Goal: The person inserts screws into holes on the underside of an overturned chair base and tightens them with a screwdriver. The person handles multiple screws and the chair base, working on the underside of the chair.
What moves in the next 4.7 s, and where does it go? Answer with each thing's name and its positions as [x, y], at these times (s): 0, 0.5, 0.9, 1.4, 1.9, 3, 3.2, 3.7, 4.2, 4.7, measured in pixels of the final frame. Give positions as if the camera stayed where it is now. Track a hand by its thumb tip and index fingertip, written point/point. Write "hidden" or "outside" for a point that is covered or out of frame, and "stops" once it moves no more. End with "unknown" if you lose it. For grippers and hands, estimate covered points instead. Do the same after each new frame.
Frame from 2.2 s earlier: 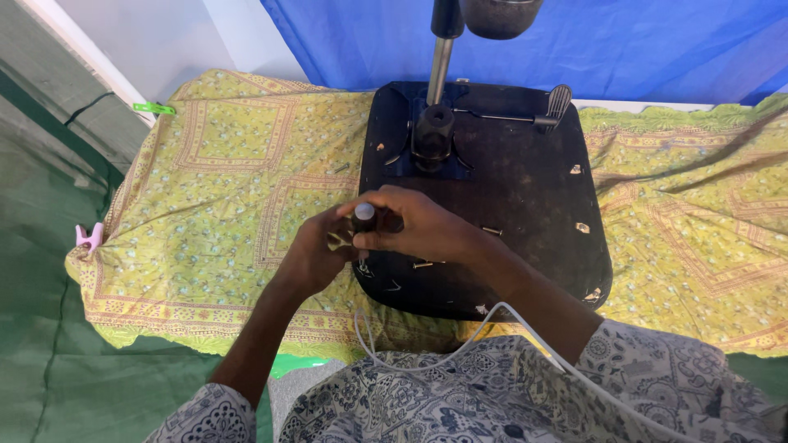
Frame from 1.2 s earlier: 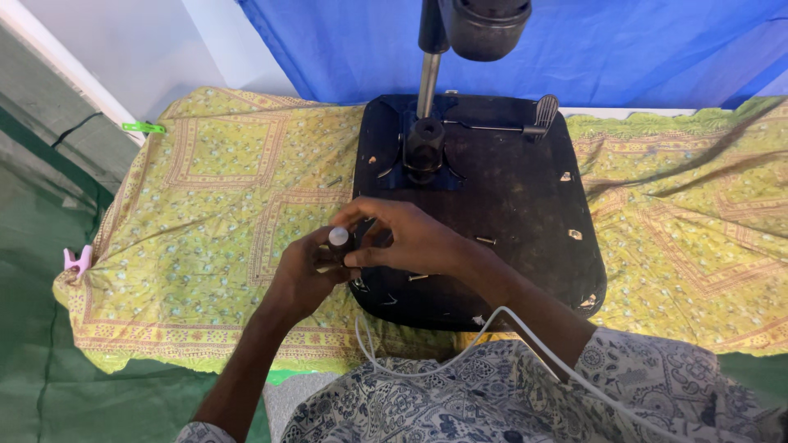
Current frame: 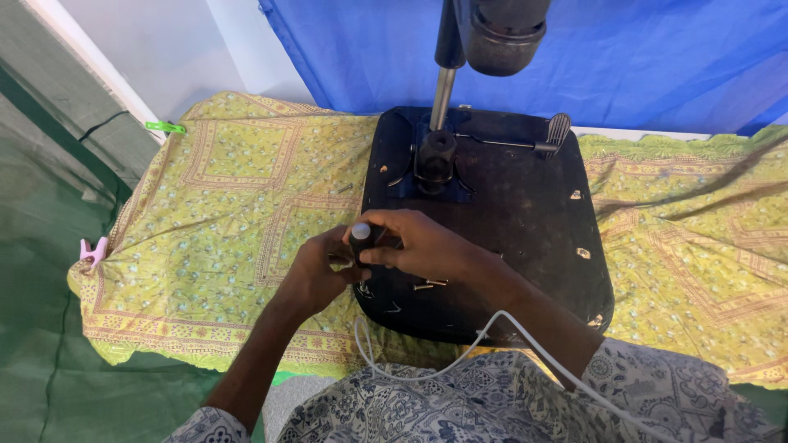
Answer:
right hand: [359, 260]/[349, 237] [353, 256]/[344, 224] [355, 259]/[340, 226] [353, 251]/[332, 223] [352, 249]/[337, 214] [361, 256]/[345, 203] [356, 267]/[345, 217] [355, 269]/[350, 231] [358, 258]/[353, 223] [358, 254]/[354, 224]

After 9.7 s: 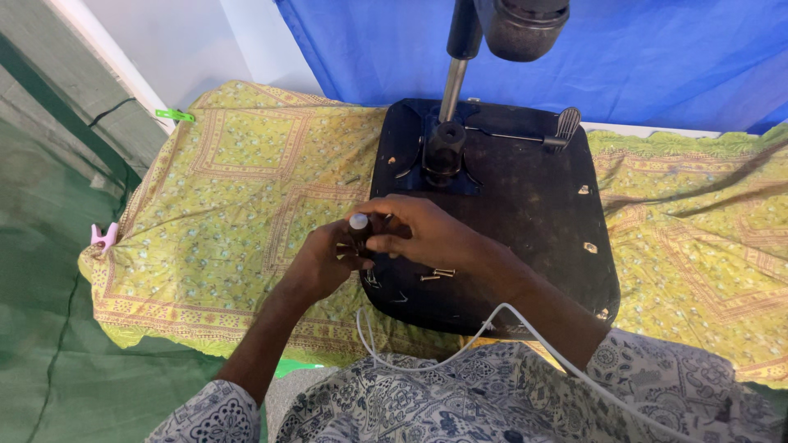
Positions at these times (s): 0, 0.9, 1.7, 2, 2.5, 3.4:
black screwdriver with grey cap: [362, 236] [377, 241] [376, 232] stops
left hand: [371, 264]/[370, 236] [387, 273]/[377, 244] [386, 266]/[376, 250] [381, 269]/[378, 246] [377, 266]/[377, 246] [382, 269]/[375, 240]
right hand: [368, 245]/[353, 215] [368, 258]/[381, 229] [378, 248]/[365, 207] [370, 252]/[385, 225] [374, 251]/[365, 229] [374, 252]/[383, 222]

